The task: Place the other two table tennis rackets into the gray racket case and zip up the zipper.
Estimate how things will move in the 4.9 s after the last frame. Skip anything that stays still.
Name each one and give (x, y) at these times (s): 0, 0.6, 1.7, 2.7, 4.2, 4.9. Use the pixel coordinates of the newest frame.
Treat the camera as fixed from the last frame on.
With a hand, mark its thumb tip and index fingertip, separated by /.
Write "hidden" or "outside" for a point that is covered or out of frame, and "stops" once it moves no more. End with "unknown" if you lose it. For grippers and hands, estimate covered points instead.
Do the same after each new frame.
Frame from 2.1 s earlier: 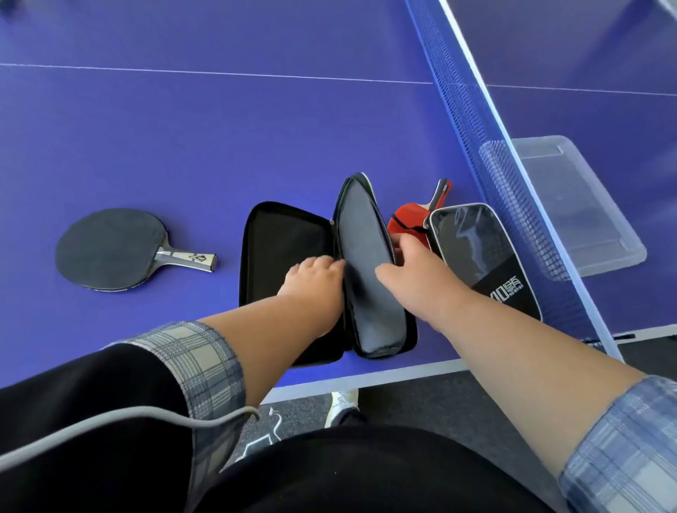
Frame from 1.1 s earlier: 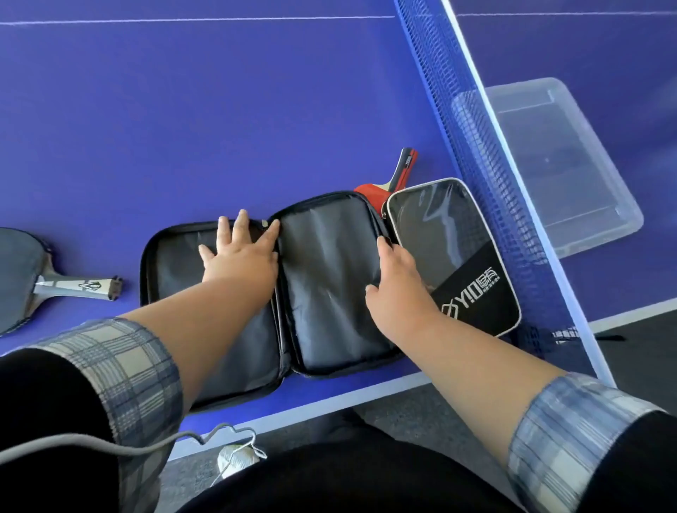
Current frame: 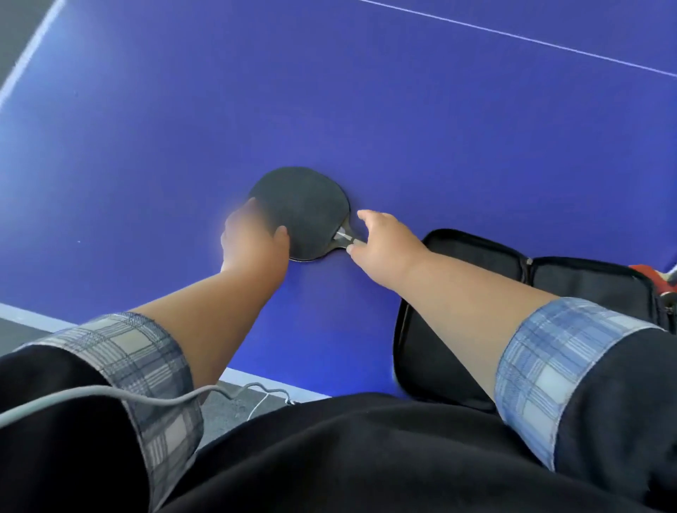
black table tennis racket: (303, 215) (351, 206) (467, 297) (444, 327) stops
red table tennis racket: (654, 278) (654, 278) (654, 278) (632, 280) (509, 252) (478, 287)
left hand: (279, 227)/(248, 201) (319, 180)/(309, 154) (458, 265)/(460, 231) (632, 253)/(615, 249) (471, 213)/(474, 200) (456, 246)/(462, 228)
right hand: (351, 245)/(360, 218) (374, 268)/(385, 245) (447, 363)/(522, 332) (669, 250)/(673, 251) (565, 320)/(566, 317) (478, 359)/(490, 360)

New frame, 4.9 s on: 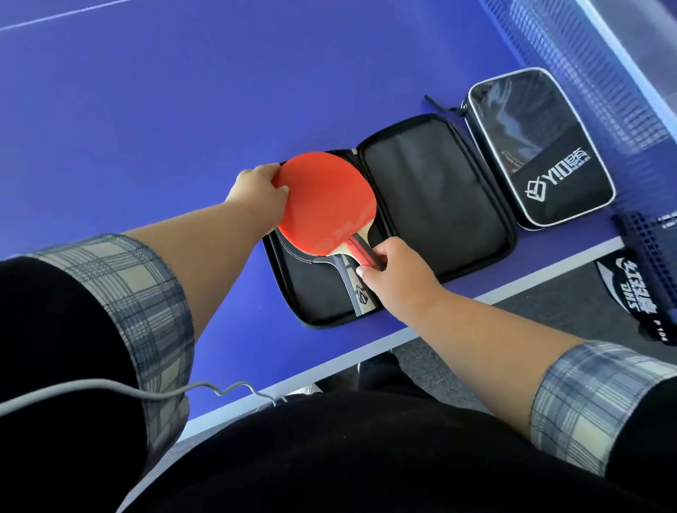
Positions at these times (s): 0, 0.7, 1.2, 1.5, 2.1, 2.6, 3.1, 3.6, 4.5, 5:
gray zippered racket case: (391, 217) (391, 217) (383, 223) (380, 222) (325, 233) (324, 240) (325, 247) (324, 243) (325, 240) (322, 234)
left hand: (282, 184)/(282, 166) (293, 191)/(282, 156) (366, 227)/(350, 205) (349, 193)/(343, 194) (280, 222)/(273, 218) (299, 224)/(285, 164) (353, 214)/(336, 176) stops
right hand: (361, 265)/(372, 259) (442, 206)/(455, 191) (488, 203)/(487, 205) (443, 199)/(427, 189) (284, 268)/(300, 223) (342, 248)/(347, 212) (356, 142)/(357, 177) (353, 159)/(349, 162) (357, 145)/(349, 157) (260, 141)/(255, 153)

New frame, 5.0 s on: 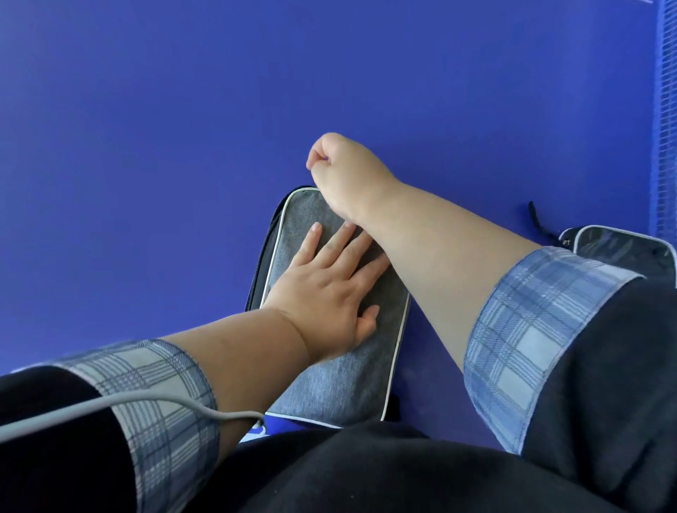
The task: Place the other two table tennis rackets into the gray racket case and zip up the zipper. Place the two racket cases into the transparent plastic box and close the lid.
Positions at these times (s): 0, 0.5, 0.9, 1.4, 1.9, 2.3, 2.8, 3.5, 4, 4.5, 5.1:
gray zippered racket case: (333, 307) (321, 311) (324, 310) (315, 307) (293, 264) (267, 256) (264, 235) (283, 225) (301, 222) (407, 283) outside
left hand: (373, 306)/(380, 249) (278, 177)/(291, 147) (303, 180)/(309, 189) (255, 222)/(257, 229) (218, 222)/(224, 225) (198, 209)/(207, 216) (181, 259)/(186, 265) (243, 329)/(243, 320) (242, 261)/(216, 230) (294, 219)/(297, 164) (655, 252)/outside
right hand: (327, 158)/(314, 166) (331, 206)/(336, 171) (299, 245)/(334, 199) (307, 234)/(343, 189) (315, 167)/(360, 135) (269, 214)/(283, 168) (279, 172)/(309, 135) (285, 161)/(312, 133) (393, 205)/(403, 211) (476, 324)/(500, 310) (670, 469)/(611, 446)

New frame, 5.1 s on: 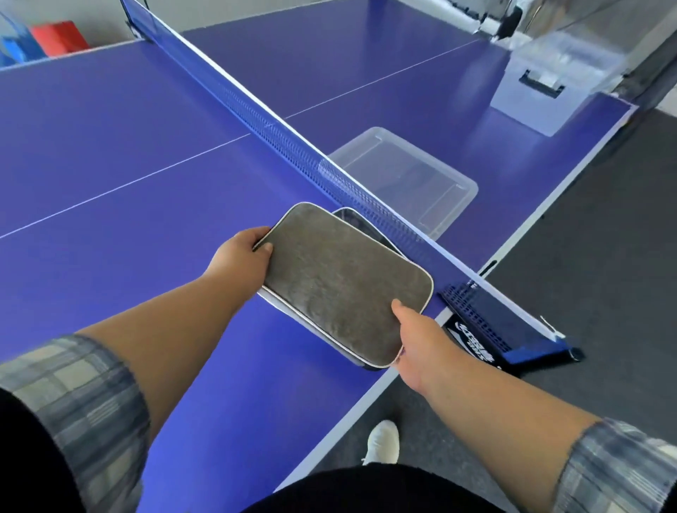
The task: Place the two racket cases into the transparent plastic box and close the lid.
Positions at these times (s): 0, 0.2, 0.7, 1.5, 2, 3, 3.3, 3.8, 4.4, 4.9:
gray zippered racket case: (344, 283) (369, 266) (373, 257) (360, 269) (517, 245) outside outside outside outside (603, 15)
black racket case with white logo: (363, 223) hidden hidden hidden (464, 311) outside outside outside (668, 48) hidden
left hand: (266, 240)/(281, 231) (312, 215)/(312, 207) (334, 210)/(335, 208) (331, 237)/(313, 252) (460, 205)/(434, 215) outside outside outside (647, 5)/(641, 13) (572, 29)/(555, 38)
right hand: (391, 298)/(389, 313) (405, 289)/(404, 305) (392, 294)/(405, 309) (409, 278)/(401, 293) (623, 256)/(606, 263) outside outside outside outside (612, 11)/(601, 16)

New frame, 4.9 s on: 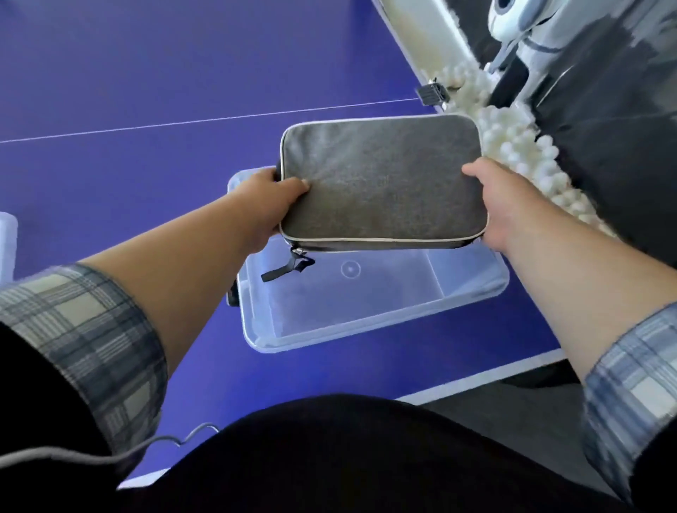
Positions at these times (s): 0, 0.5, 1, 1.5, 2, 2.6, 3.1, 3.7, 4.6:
gray zippered racket case: (383, 180) (353, 247) (355, 259) (348, 253) stops
transparent plastic box lid: (6, 245) (6, 245) (6, 245) (6, 245) (6, 245) outside outside (128, 230) (279, 240)
left hand: (307, 183)/(302, 183) (296, 258)/(287, 258) (301, 265)/(285, 265) (194, 234)/(187, 205) outside outside outside (8, 301)/(24, 277) (475, 219)/(457, 205)
right hand: (461, 171)/(451, 169) (397, 215)/(396, 221) (391, 226)/(411, 227) (223, 182)/(236, 145) outside outside outside/(1, 314) (70, 243)/(90, 224) (430, 165)/(406, 187)

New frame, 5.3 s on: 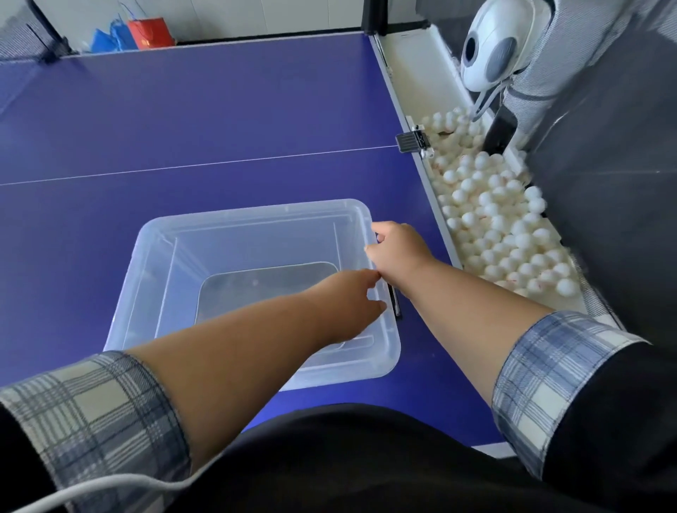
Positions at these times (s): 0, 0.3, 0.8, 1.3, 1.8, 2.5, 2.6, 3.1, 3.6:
transparent plastic box lid: (254, 296) (257, 298) (257, 294) (254, 292) (245, 292) (275, 296) stops
left hand: (382, 297)/(379, 273) (370, 290)/(372, 259) (373, 303)/(361, 256) (370, 298)/(384, 269) (352, 312)/(349, 255) (137, 329)/(115, 309) (136, 330)/(129, 314) (119, 280)/(147, 295) (136, 281)/(143, 290)
right hand: (373, 244)/(369, 225) (365, 244)/(387, 226) (355, 261)/(366, 270) (340, 278)/(382, 255) (333, 269)/(370, 244) (171, 301)/(194, 262) (176, 301)/(201, 264) (179, 298)/(201, 261) (173, 296)/(198, 258)

